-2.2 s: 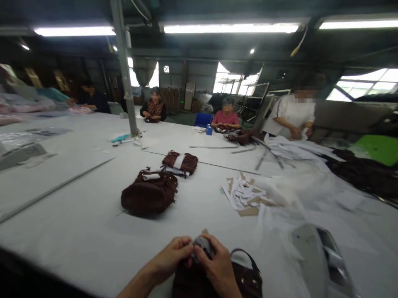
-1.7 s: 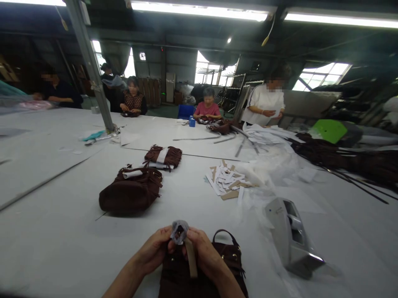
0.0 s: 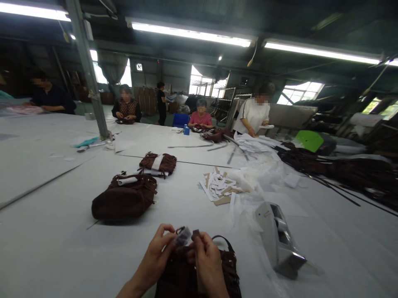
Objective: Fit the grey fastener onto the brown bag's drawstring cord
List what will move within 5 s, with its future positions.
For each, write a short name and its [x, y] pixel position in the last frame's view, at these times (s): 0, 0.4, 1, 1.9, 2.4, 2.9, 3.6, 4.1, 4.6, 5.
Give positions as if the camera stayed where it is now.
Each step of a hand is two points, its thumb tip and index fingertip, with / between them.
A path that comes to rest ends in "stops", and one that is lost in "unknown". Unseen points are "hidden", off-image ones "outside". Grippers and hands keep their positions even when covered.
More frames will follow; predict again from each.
grey wrapped strap fastener: [182, 237] [196, 275] [194, 272] [187, 255] [182, 244] [180, 245] [200, 237] [193, 239] [196, 230] [194, 244]
brown drawstring bag: [198, 275] [197, 293] [196, 297] [198, 290] [199, 290] outside stops
tan cardboard strip: [196, 238] [212, 278] [210, 273] [206, 265] [195, 252] [197, 262] [235, 259] [234, 283] [234, 260] [241, 246]
right hand: [193, 234]/[189, 238] [208, 265]/[197, 260] [196, 291]/[189, 266] [188, 235]/[194, 252] [184, 223]/[189, 235] [182, 240]/[186, 249] [206, 242]/[205, 244] [211, 255]/[204, 258] [219, 234]/[214, 222] [231, 220]/[225, 212]

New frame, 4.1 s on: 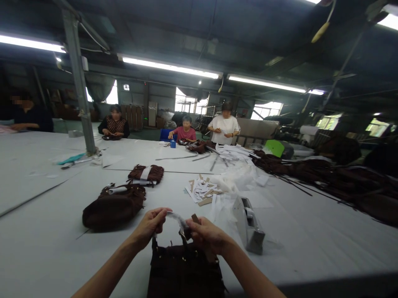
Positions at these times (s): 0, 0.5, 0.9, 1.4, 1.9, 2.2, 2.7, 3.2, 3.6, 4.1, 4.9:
grey wrapped strap fastener: [177, 218] [179, 212] [178, 224] [174, 215] [178, 211] [179, 215] [175, 202] [179, 207] [179, 208] [173, 210] [168, 212]
tan cardboard strip: [204, 238] [204, 225] [208, 213] [203, 212] [195, 214] [198, 208] [209, 203] [202, 212] [196, 218] [189, 227] [180, 222]
left hand: [167, 210]/[172, 212] [168, 217]/[171, 212] [167, 248]/[171, 243] [170, 224]/[175, 224] [177, 215]/[177, 221] [171, 240]/[172, 245] [179, 200]/[177, 207] [179, 208]/[175, 213] [176, 206]/[179, 208] [174, 220]/[175, 219] [169, 214]/[173, 215]
right hand: [188, 221]/[184, 229] [193, 208]/[192, 205] [201, 197]/[198, 195] [194, 194]/[190, 194] [184, 196]/[192, 200] [186, 194]/[194, 198] [194, 189]/[194, 188] [185, 210]/[183, 202] [185, 211]/[188, 214] [183, 202]/[180, 213] [173, 210]/[171, 222]

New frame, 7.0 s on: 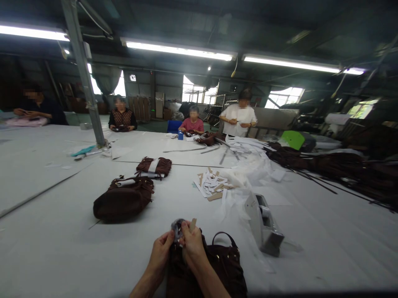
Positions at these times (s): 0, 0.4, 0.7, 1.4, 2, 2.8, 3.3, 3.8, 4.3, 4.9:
tan cardboard strip: [192, 228] [193, 227] [191, 229] [191, 227] [191, 242] [194, 230] [195, 230] [190, 259] hidden hidden
right hand: [182, 218]/[180, 224] [182, 219]/[181, 220] [182, 218]/[181, 219] [184, 218]/[181, 219] [180, 229]/[180, 218] [181, 230]/[183, 222] [182, 228]/[183, 220] [187, 234]/[184, 229] [189, 228]/[185, 227] [188, 228]/[183, 235]

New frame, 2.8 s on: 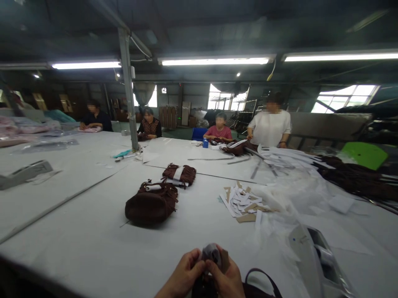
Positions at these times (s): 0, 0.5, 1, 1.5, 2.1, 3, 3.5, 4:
grey wrapped strap fastener: [211, 254] [211, 256] [200, 252] [201, 253] [202, 253] [204, 256] [209, 261] [212, 262]
tan cardboard strip: [224, 262] [224, 262] outside hidden hidden hidden hidden [200, 253]
left hand: [208, 260]/[209, 262] [208, 261]/[211, 263] [199, 257]/[204, 258] [199, 259]/[204, 255] [201, 261]/[203, 257] [203, 264]/[206, 261] [209, 270]/[211, 270] [211, 270]/[212, 275]
right hand: [208, 258]/[210, 247] [208, 256]/[210, 244] [214, 265]/[210, 256] [216, 258]/[212, 255] [216, 257]/[209, 265] [213, 262]/[210, 261] [216, 261]/[212, 260] [219, 264]/[213, 259]

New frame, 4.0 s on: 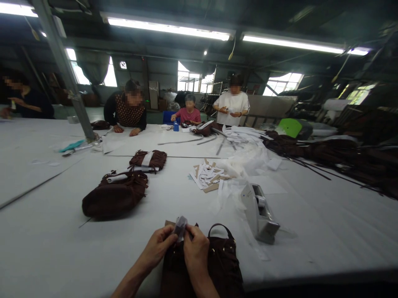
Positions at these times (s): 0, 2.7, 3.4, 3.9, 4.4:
left hand: [178, 235]/[180, 238] [182, 230]/[182, 233] [178, 227]/[181, 227] [176, 227]/[177, 239] [175, 230]/[179, 231]
right hand: [186, 228]/[182, 225] [182, 227]/[181, 230] [180, 228]/[180, 233] [179, 228]/[181, 235] [180, 225]/[183, 215]

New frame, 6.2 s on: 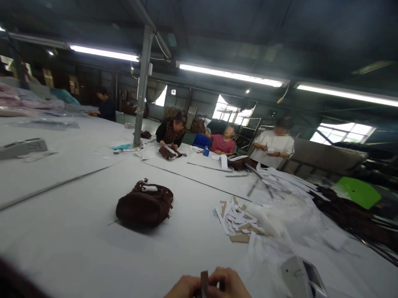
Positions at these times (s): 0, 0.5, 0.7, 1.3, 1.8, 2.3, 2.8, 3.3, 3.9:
grey wrapped strap fastener: outside outside outside outside [192, 297] [197, 291] [196, 277] [190, 272] [191, 274]
tan cardboard strip: [205, 282] [206, 296] [204, 296] hidden hidden [198, 280] hidden hidden hidden
left hand: outside outside outside outside outside [194, 283]/[190, 295] [194, 284]/[195, 287] [192, 280]/[191, 284] [189, 284]/[191, 283]
right hand: [212, 293]/[203, 289] [206, 283]/[204, 297] outside outside [204, 297]/outside outside/[188, 286] [195, 289]/[193, 291] [195, 287]/[191, 285] [193, 287]/[189, 287]

